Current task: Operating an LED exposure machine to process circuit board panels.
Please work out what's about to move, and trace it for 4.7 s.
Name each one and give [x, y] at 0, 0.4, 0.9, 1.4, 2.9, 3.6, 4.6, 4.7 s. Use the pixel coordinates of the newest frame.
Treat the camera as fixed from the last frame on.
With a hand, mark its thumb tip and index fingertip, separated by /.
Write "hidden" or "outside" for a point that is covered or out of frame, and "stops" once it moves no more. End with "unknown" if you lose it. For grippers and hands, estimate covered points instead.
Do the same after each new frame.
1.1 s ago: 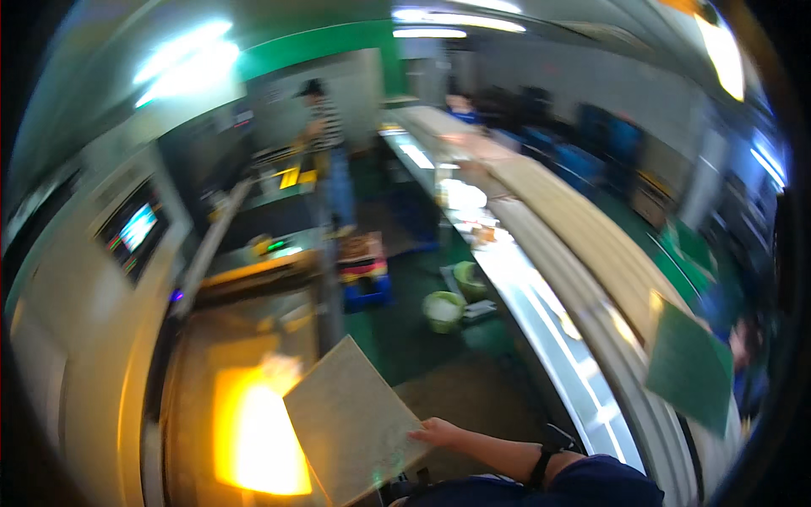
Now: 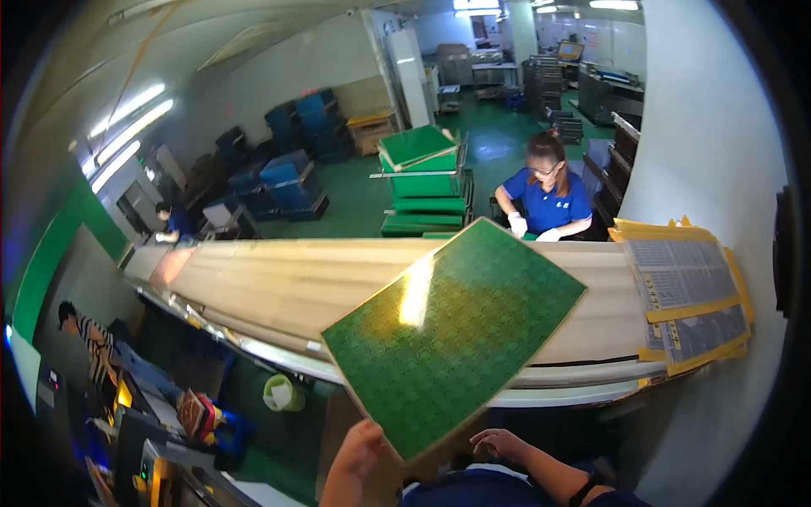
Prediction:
green circuit board panel: [452, 335] [361, 393] outside outside hidden hidden hidden hidden
left hand: [380, 413]/[387, 414] [307, 455]/[310, 446] outside outside outside outside stops
right hand: [480, 440]/[470, 442] [432, 456]/[428, 459] [386, 480]/[402, 477] outside outside outside outside outside

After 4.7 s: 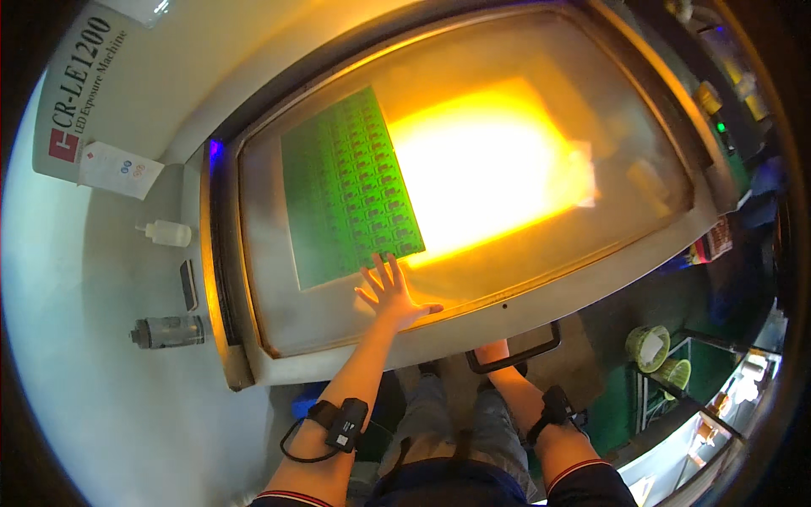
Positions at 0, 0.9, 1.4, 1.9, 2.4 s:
long yellow squeegee: hidden [640, 355] [406, 329] [347, 199] [313, 126]
left hand: [442, 309]/[388, 253] [411, 309]/[383, 265] [374, 354]/[369, 320] [304, 222]/[313, 197] [276, 159]/[284, 134]
right hand: [475, 335]/[473, 319] [617, 425]/[628, 411] [472, 327]/[450, 313] [410, 200]/[381, 176] [357, 116]/[337, 105]

